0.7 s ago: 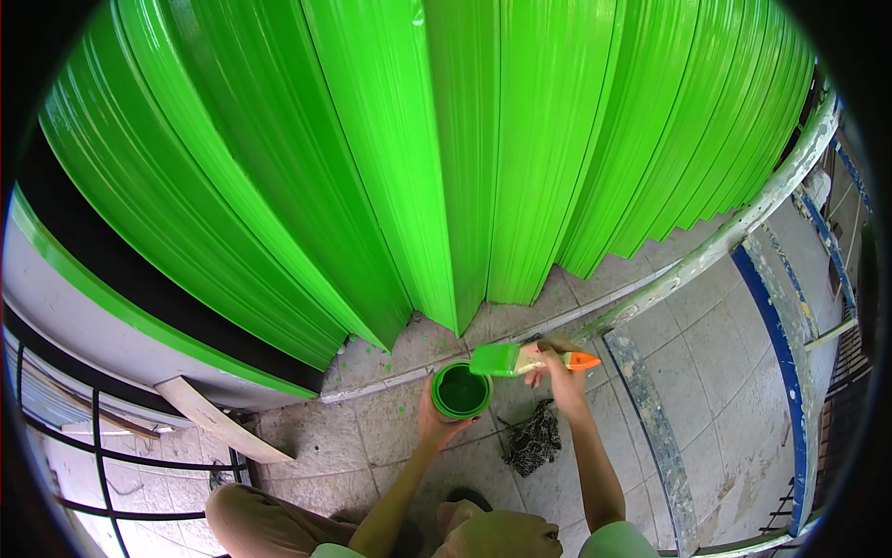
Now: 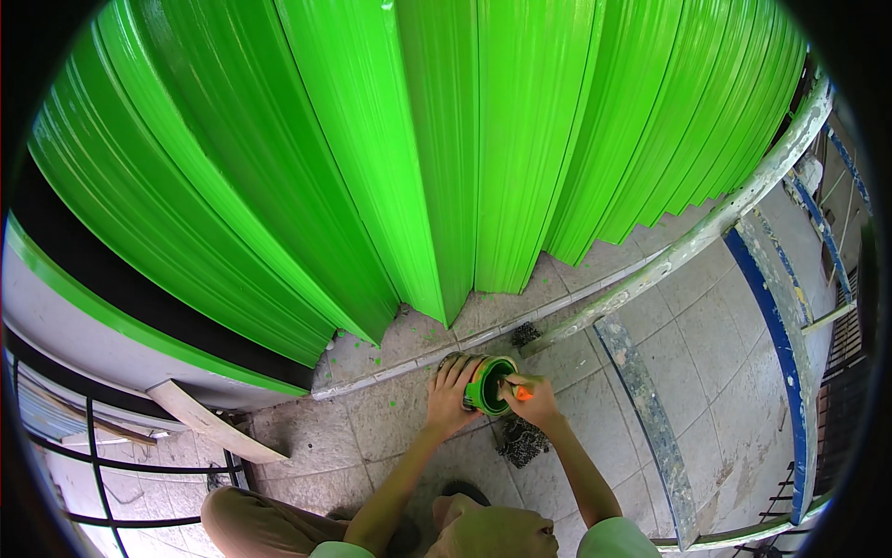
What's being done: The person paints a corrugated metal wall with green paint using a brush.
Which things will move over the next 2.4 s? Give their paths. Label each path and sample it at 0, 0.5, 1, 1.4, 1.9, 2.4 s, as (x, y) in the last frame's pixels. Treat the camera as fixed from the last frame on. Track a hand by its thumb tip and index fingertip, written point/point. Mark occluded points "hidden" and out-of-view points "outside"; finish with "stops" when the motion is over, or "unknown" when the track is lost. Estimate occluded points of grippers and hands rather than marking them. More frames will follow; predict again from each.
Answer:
small can of green paint: (489, 386) (479, 384) (457, 381) (437, 383) stops
paintbrush with orange-tipped handle: (510, 391) (508, 393) (488, 390) (482, 393) (482, 394) (523, 194)
left hand: (485, 409)/(477, 357) (479, 410)/(461, 357) (470, 410)/(433, 362) (463, 413)/(418, 368) (463, 411)/(428, 373) (460, 409)/(429, 374)
right hand: (506, 384)/(509, 382) (500, 402)/(500, 381) (489, 402)/(483, 391) (491, 400)/(485, 393) (492, 398)/(484, 392) (547, 201)/(528, 196)

